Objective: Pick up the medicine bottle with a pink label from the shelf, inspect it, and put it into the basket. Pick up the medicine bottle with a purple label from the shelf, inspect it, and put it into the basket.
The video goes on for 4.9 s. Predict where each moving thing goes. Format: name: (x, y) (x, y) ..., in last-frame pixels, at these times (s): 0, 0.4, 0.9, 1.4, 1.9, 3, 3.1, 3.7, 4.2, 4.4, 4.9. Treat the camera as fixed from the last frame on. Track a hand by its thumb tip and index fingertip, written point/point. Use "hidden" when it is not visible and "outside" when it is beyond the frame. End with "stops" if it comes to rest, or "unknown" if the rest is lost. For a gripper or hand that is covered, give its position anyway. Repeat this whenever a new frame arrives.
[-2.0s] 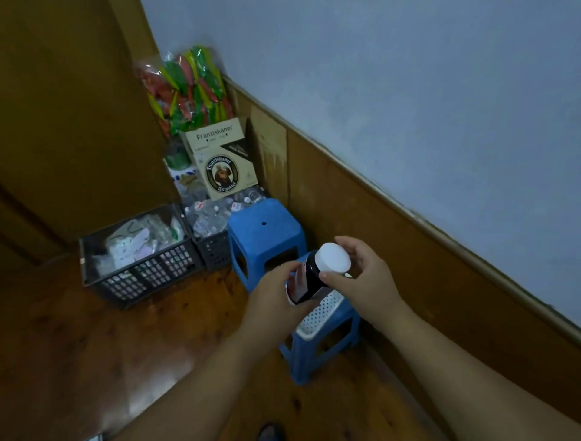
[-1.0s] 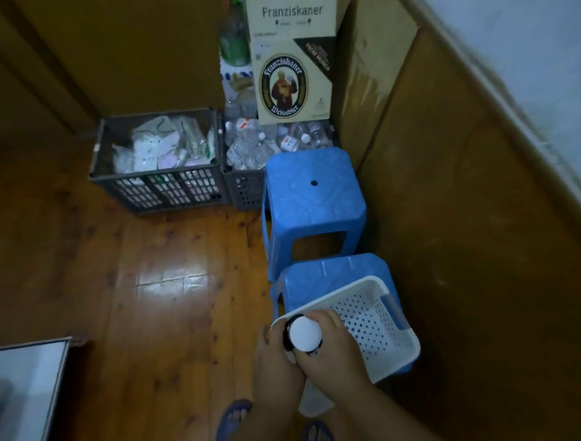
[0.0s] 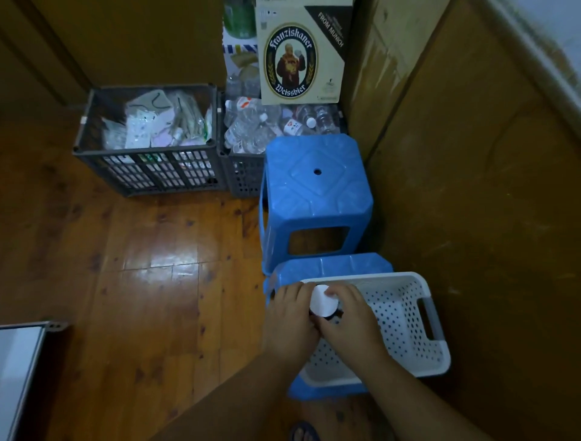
left hand: (318, 316)/(319, 288) (305, 314)/(286, 258) unknown
right hand: (313, 310)/(323, 289) (317, 322)/(315, 278) unknown

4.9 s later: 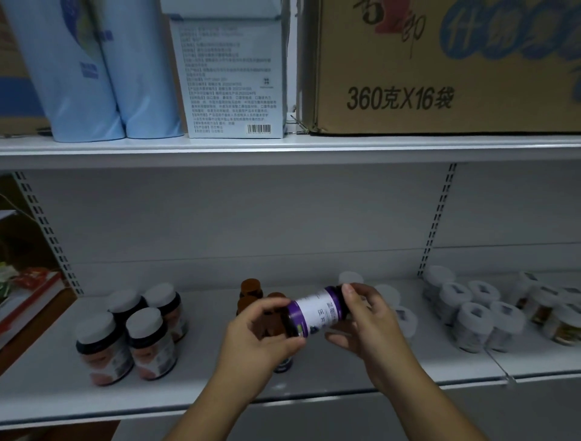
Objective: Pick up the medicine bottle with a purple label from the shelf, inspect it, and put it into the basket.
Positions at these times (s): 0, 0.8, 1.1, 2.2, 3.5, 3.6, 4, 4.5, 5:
purple-label medicine bottle with gold cap: (317, 312) (317, 313) (317, 313) (316, 315) (307, 347) (310, 342) (318, 348) (302, 352) (265, 357)
left hand: (302, 346)/(294, 306) (308, 350)/(295, 298) (306, 343)/(295, 305) (311, 343)/(294, 308) (304, 364)/(302, 327) (310, 363)/(301, 325) (314, 337)/(337, 356) (328, 377)/(317, 338) (279, 375)/(264, 334)
right hand: (342, 285)/(338, 285) (337, 302)/(332, 292) (334, 308)/(335, 286) (333, 303)/(327, 291) (292, 372)/(294, 321) (293, 366)/(299, 316) (310, 296)/(309, 320) (288, 325)/(299, 300) (248, 387)/(261, 333)

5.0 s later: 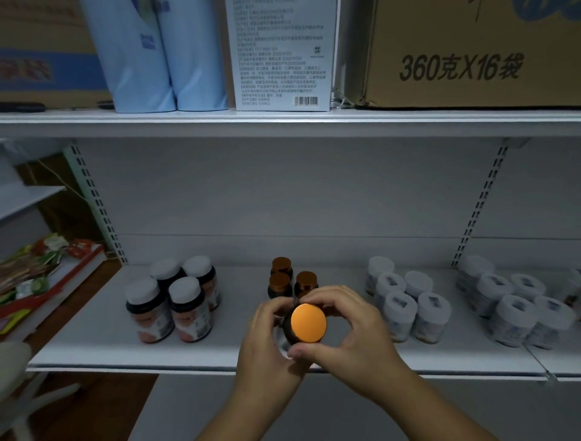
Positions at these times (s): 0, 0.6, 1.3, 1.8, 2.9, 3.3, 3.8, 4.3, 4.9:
purple-label medicine bottle with gold cap: (304, 326) (273, 322) (268, 313) (277, 309) stops
purple-label medicine bottle with gold cap: (331, 322) (331, 322) (331, 322) (294, 312) (372, 330) (356, 305) (352, 296) (353, 297) (347, 299)
left hand: (312, 346)/(301, 307) (281, 338)/(281, 312) (279, 330)/(271, 297) (285, 335)/(269, 296) (333, 331)/(357, 335) (331, 315)/(326, 294) (329, 308)/(322, 281) (342, 333)/(322, 273) (335, 319)/(323, 285)
right hand: (288, 351)/(299, 303) (275, 282)/(282, 283) (294, 261)/(290, 266) (304, 300)/(305, 287) (363, 284)/(356, 283) (364, 271)/(351, 270) (370, 278)/(357, 276) (366, 283)/(355, 282) (354, 299)/(352, 280)

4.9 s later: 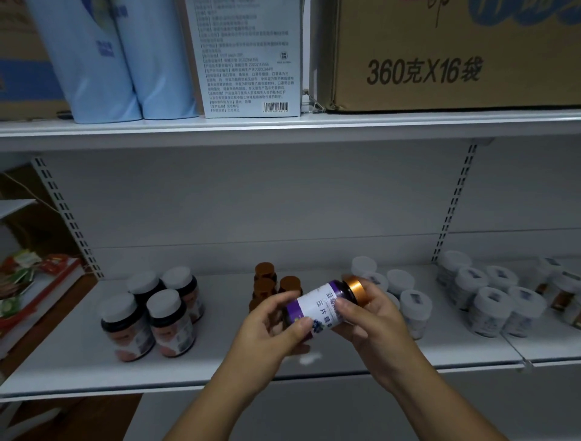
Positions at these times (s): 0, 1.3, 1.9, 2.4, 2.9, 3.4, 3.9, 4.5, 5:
purple-label medicine bottle with gold cap: (322, 306) (321, 312) (323, 329) (301, 312) (288, 320) (285, 313) stops
purple-label medicine bottle with gold cap: (263, 288) (263, 288) (263, 288) (263, 288) (263, 288) (258, 284) (259, 251) (314, 324) (325, 307)
left hand: (316, 325)/(304, 290) (325, 348)/(315, 308) (316, 338)/(340, 333) (264, 300)/(266, 288) (257, 302)/(257, 285) (230, 310)/(235, 293) (225, 279)/(224, 270) (305, 329)/(319, 330) (339, 329)/(321, 289)
right hand: (334, 303)/(333, 283) (305, 338)/(315, 293) (325, 281)/(318, 298) (296, 294)/(308, 283) (281, 311)/(295, 302) (250, 284)/(268, 281) (266, 221)/(266, 223) (326, 273)/(319, 283) (344, 276)/(330, 284)

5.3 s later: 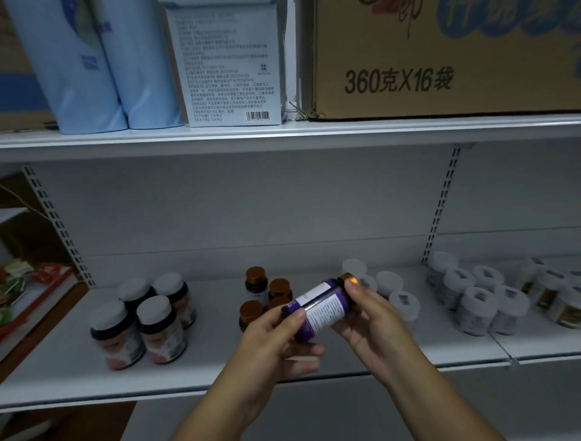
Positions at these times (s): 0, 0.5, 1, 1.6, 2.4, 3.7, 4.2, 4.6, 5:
purple-label medicine bottle with gold cap: (319, 308) (328, 309) (321, 312) (300, 315) (312, 334) (242, 278) (247, 294) (253, 292) (253, 292)
left hand: (309, 315)/(315, 304) (333, 342)/(311, 292) (325, 344)/(313, 300) (312, 338)/(296, 293) (313, 325)/(324, 333) (235, 274)/(239, 282) (249, 282)/(249, 301) (251, 288)/(251, 300) (223, 264)/(228, 264)
right hand: (343, 283)/(331, 283) (348, 297)/(338, 288) (345, 296)/(334, 284) (325, 299)/(318, 281) (307, 281)/(300, 299) (239, 265)/(242, 259) (245, 286)/(257, 289) (264, 258)/(265, 264) (281, 275)/(288, 277)

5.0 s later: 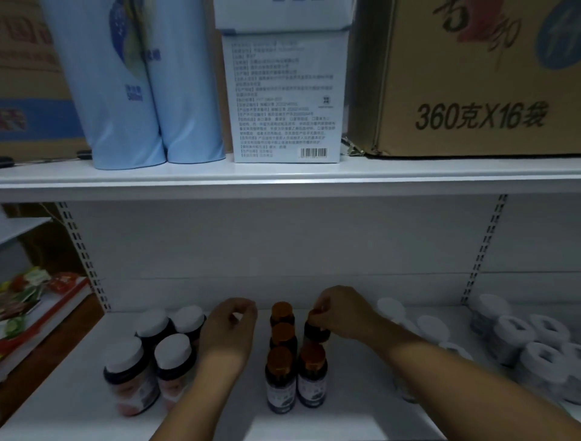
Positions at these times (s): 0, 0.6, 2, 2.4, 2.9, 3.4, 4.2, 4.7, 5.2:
purple-label medicine bottle with gold cap: (317, 327) (347, 352) (387, 352) (385, 363) (373, 358) (371, 361) (326, 297) (311, 330) (308, 332)
left hand: (251, 304)/(257, 305) (343, 362)/(341, 342) (385, 370)/(353, 319) (382, 400)/(370, 346) (376, 387)/(360, 348) (371, 387)/(364, 348) (306, 297)/(300, 274) (266, 329)/(264, 323) (260, 328)/(260, 324)
right hand: (311, 316)/(318, 318) (371, 312)/(366, 309) (415, 334)/(394, 320) (393, 352)/(381, 333) (392, 351)/(381, 329) (394, 358)/(385, 323) (321, 285)/(325, 272) (306, 334)/(309, 320) (297, 300)/(299, 292)

